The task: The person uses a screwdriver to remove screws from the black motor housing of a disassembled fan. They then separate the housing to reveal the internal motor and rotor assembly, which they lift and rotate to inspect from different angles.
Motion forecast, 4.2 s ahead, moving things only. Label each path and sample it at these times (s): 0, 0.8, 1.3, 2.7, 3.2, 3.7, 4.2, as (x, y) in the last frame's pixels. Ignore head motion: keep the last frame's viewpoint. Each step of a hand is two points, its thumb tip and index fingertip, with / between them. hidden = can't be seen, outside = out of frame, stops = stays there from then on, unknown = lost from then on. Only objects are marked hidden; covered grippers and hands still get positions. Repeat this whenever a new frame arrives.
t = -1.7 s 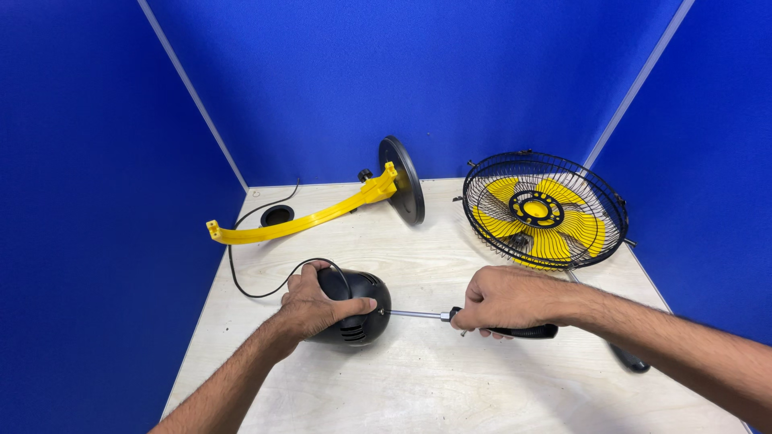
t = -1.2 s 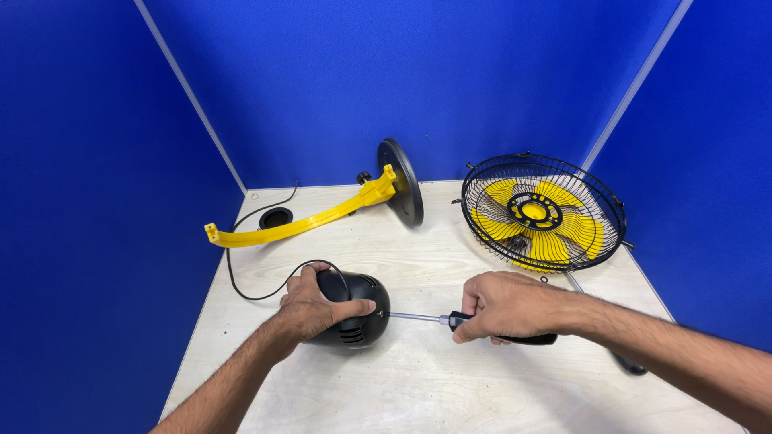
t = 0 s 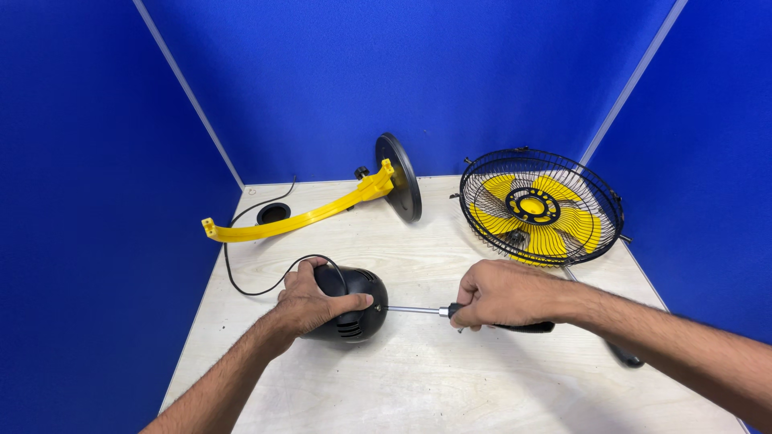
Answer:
black-handled screwdriver: (470, 315) (469, 316) (469, 312) (464, 355) stops
right hand: (457, 328)/(471, 321) (457, 323)/(477, 326) (457, 326)/(471, 323) (387, 305)/(393, 317) (387, 307)/(392, 305) (388, 302)/(393, 316) (390, 307)/(396, 315)

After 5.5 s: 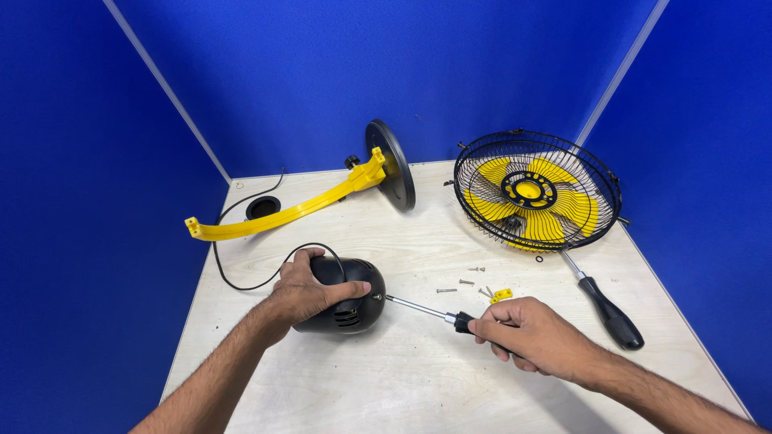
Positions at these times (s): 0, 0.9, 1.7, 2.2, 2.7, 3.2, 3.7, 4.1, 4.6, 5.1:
black-handled screwdriver: (473, 327) (474, 309) (466, 277) (469, 289) (458, 314) (461, 313) (461, 305) (450, 302) (454, 303) (455, 298)
left hand: (363, 288)/(320, 259) (356, 269)/(317, 254) (354, 256)/(309, 253) (367, 277)/(317, 259) (378, 299)/(329, 258) (379, 295)/(327, 257) (372, 281)/(321, 256) stops
right hand: (477, 329)/(486, 352) (473, 317)/(483, 321) (469, 285)/(484, 289) (473, 281)/(494, 306) (478, 311)/(497, 329) (470, 300)/(490, 318) (468, 311)/(484, 300) (460, 290)/(483, 302) (465, 297)/(488, 305) (468, 303)/(483, 291)

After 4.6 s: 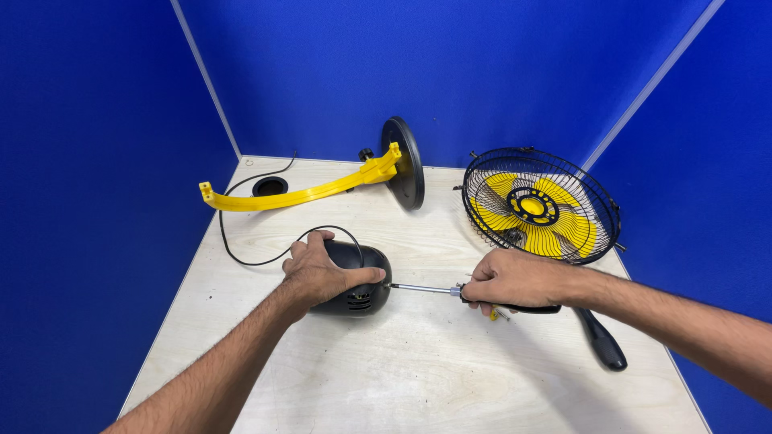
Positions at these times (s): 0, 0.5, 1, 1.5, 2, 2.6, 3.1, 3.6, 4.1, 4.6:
black-handled screwdriver: (478, 294) (479, 290) (478, 295) (480, 301) (480, 297) (481, 304) (479, 300) (477, 308) (478, 313) (476, 305)
right hand: (466, 298)/(486, 310) (469, 305)/(484, 296) (470, 295)/(463, 289) (466, 289)/(470, 322) (466, 313)/(470, 293) (462, 296)/(475, 322) (461, 294)/(474, 327) (474, 327)/(488, 306) (467, 301)/(462, 331) (468, 309)/(493, 329)

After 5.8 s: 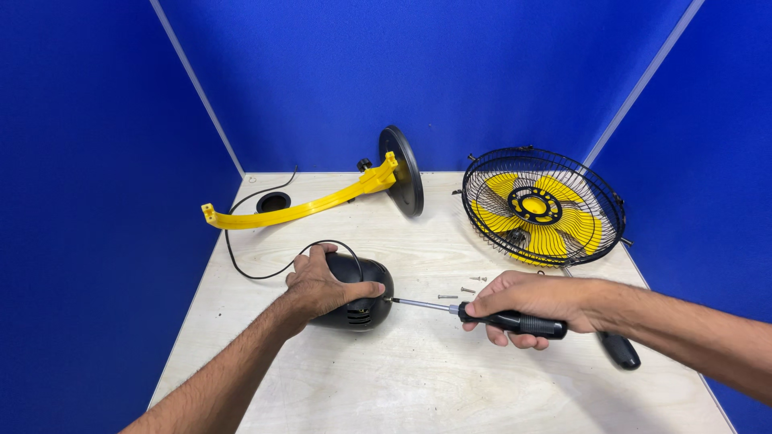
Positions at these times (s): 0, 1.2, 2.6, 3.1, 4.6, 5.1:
right hand: (470, 308)/(475, 330) (468, 307)/(481, 338) (468, 313)/(482, 338) (452, 316)/(474, 337) (471, 335)/(483, 322) (471, 300)/(464, 331)

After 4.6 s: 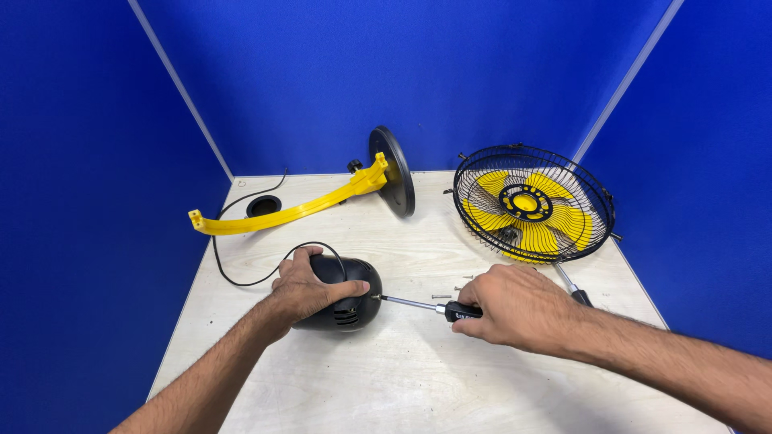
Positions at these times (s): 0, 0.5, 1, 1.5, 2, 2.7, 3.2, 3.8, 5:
right hand: (461, 333)/(473, 319) (460, 298)/(454, 329) (459, 315)/(474, 335) (457, 314)/(460, 340) (463, 312)/(475, 334) (458, 310)/(461, 343) (459, 332)/(474, 338) (458, 315)/(463, 336) (463, 328)/(468, 308)

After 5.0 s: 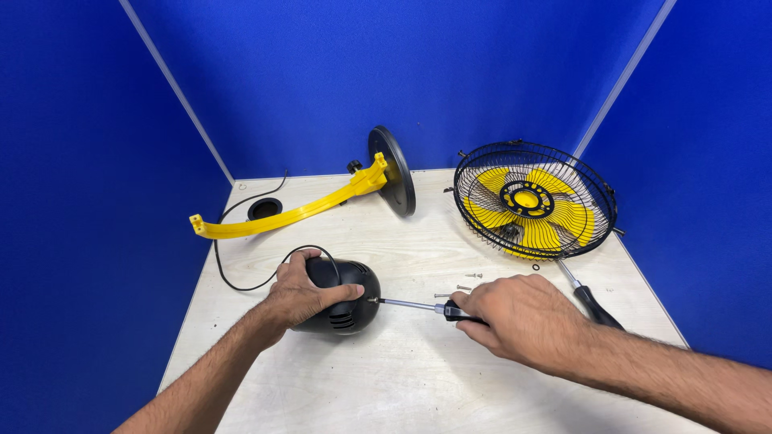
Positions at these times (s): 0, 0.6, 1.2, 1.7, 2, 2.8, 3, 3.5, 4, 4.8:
black-handled screwdriver: (467, 313) (464, 321) (463, 324) (462, 330) (464, 314) (464, 312) (465, 310) (467, 320) (469, 311) (468, 321)
right hand: (462, 328)/(468, 308) (455, 305)/(442, 343) (459, 306)/(444, 343) (446, 329)/(456, 345) (456, 336)/(463, 312) (453, 322)/(481, 332) (457, 327)/(469, 314) (453, 308)/(453, 333) (455, 329)/(470, 328) (458, 305)/(462, 341)

